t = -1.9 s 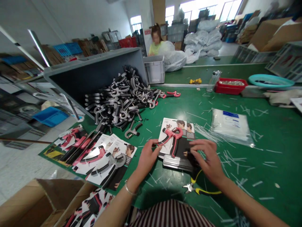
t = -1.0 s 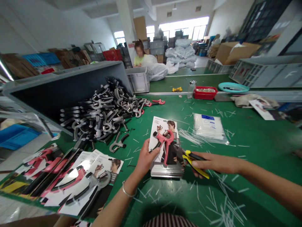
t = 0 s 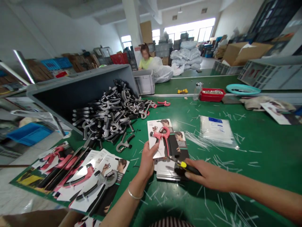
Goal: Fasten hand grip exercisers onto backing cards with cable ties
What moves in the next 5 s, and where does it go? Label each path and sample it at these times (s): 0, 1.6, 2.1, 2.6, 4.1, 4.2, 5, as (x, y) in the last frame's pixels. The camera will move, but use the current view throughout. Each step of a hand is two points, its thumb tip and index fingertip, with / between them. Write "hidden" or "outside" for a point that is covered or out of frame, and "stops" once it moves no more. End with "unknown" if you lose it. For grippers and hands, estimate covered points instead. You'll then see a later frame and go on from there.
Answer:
pink hand grip on backing card: (162, 139) (74, 163) stops
yellow-handled cutting pliers: (184, 165) (200, 165) stops
printed backing card: (179, 151) (179, 151) (174, 142) (172, 144) (148, 151) (148, 151) (153, 148)
white cable tie: hidden hidden hidden (184, 122) (153, 148) (154, 147) (156, 147)
left hand: (159, 143)/(158, 139) (122, 153)/(122, 149) (165, 149)/(160, 141) (164, 150)/(160, 142) (151, 159)/(151, 157) (149, 161)/(150, 158) (151, 159)/(150, 162)
right hand: (187, 178)/(183, 174) (201, 147)/(199, 144) (186, 122)/(187, 120) (188, 127)/(187, 128) (154, 149)/(154, 151) (155, 148)/(155, 149) (159, 148)/(157, 148)

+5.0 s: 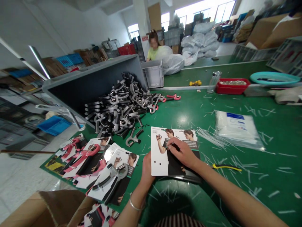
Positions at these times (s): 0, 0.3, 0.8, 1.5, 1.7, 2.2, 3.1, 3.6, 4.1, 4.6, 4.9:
printed backing card: (168, 151) (167, 151) (166, 150) (166, 152) (166, 155) (176, 148) (181, 157) (175, 156) stops
white cable tie: hidden hidden hidden hidden hidden hidden (198, 118) (166, 141) (166, 142) (165, 142) (164, 145)
left hand: (161, 157)/(160, 161) (161, 156)/(160, 159) (161, 155)/(160, 157) (159, 151)/(157, 144) (161, 156)/(157, 146) (165, 152)/(166, 146) (161, 148)/(163, 145) (159, 147)/(160, 143) (161, 151)/(161, 149) (162, 152)/(164, 148) (163, 151)/(164, 145)
right hand: (171, 147)/(168, 147) (171, 147)/(165, 147) (169, 149)/(164, 148) (167, 149)/(166, 151) (188, 144)/(185, 144) (215, 133)/(216, 134) (190, 125)/(190, 125) (169, 137)/(167, 138) (167, 141)/(166, 141) (167, 141)/(165, 142) (168, 143)/(164, 145)

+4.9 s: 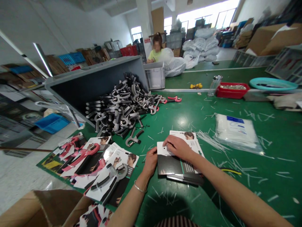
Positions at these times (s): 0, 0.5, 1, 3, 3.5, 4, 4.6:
printed backing card: (176, 158) (177, 158) (178, 153) (188, 151) (189, 153) (190, 155) (186, 162)
pink hand grip exerciser: (175, 99) (175, 99) (175, 99) (175, 99) (175, 99) (176, 104) (182, 144)
pink hand grip exerciser: (163, 101) (163, 101) (163, 101) (160, 103) (146, 133) (150, 129) (150, 129)
left hand: (164, 153)/(164, 146) (162, 150)/(161, 144) (163, 146)/(163, 144) (168, 105)/(167, 105) (175, 112)/(171, 114) (179, 106)/(177, 106) (206, 188)/(210, 183)
right hand: (169, 144)/(165, 146) (166, 148)/(165, 148) (196, 132)/(193, 130) (192, 147)/(189, 148) unknown

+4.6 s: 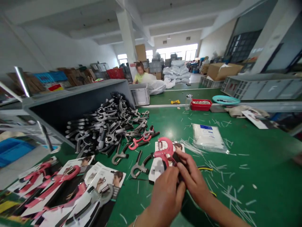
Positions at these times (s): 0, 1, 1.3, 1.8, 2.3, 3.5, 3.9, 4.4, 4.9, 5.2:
pink hand grip exerciser: (165, 151) (168, 154) (167, 159) (168, 160) stops
left hand: (182, 183)/(186, 178) (157, 154)/(158, 150) (157, 161)/(159, 157) (168, 152)/(171, 152) (168, 154)/(168, 154) (168, 158)/(170, 159) stops
right hand: (180, 164)/(177, 152) (176, 156)/(173, 153) (177, 166)/(173, 161) (174, 171)/(169, 170) (172, 168)/(170, 167) (171, 165)/(170, 169) stops

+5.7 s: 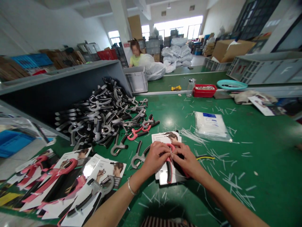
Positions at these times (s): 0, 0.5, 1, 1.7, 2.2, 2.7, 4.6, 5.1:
printed backing card: (172, 166) (171, 160) (169, 166) (168, 162) stops
pink hand grip exerciser: (171, 153) (171, 145) (167, 148) (168, 149) (168, 149) (169, 149) stops
left hand: (170, 152)/(172, 154) (171, 151)/(172, 154) (170, 168)/(160, 156) (163, 163)/(165, 161) (164, 163)/(164, 161) (165, 163)/(166, 163) outside/(155, 226) unknown
right hand: (171, 155)/(171, 158) (172, 147)/(169, 143) (175, 159)/(172, 160) (170, 165)/(170, 167) (170, 163)/(172, 165) (169, 164)/(171, 165) (195, 172)/(193, 157) (205, 167)/(196, 153)

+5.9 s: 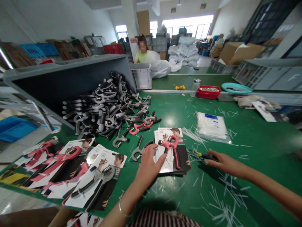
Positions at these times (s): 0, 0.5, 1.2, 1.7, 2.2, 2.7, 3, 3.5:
yellow-handled cutting pliers: (201, 156) (184, 152) (169, 149) (173, 155) (166, 153) (168, 153) stops
left hand: (165, 154)/(160, 145) (164, 151)/(157, 140) (163, 150)/(157, 140) (163, 149)/(159, 143) (161, 148)/(158, 143) stops
right hand: (205, 160)/(205, 159) (196, 158)/(192, 164) (184, 157)/(187, 163) (192, 147)/(175, 143) (185, 148)/(170, 143) (186, 149)/(170, 143) (188, 149)/(171, 143) (186, 153)/(169, 143)

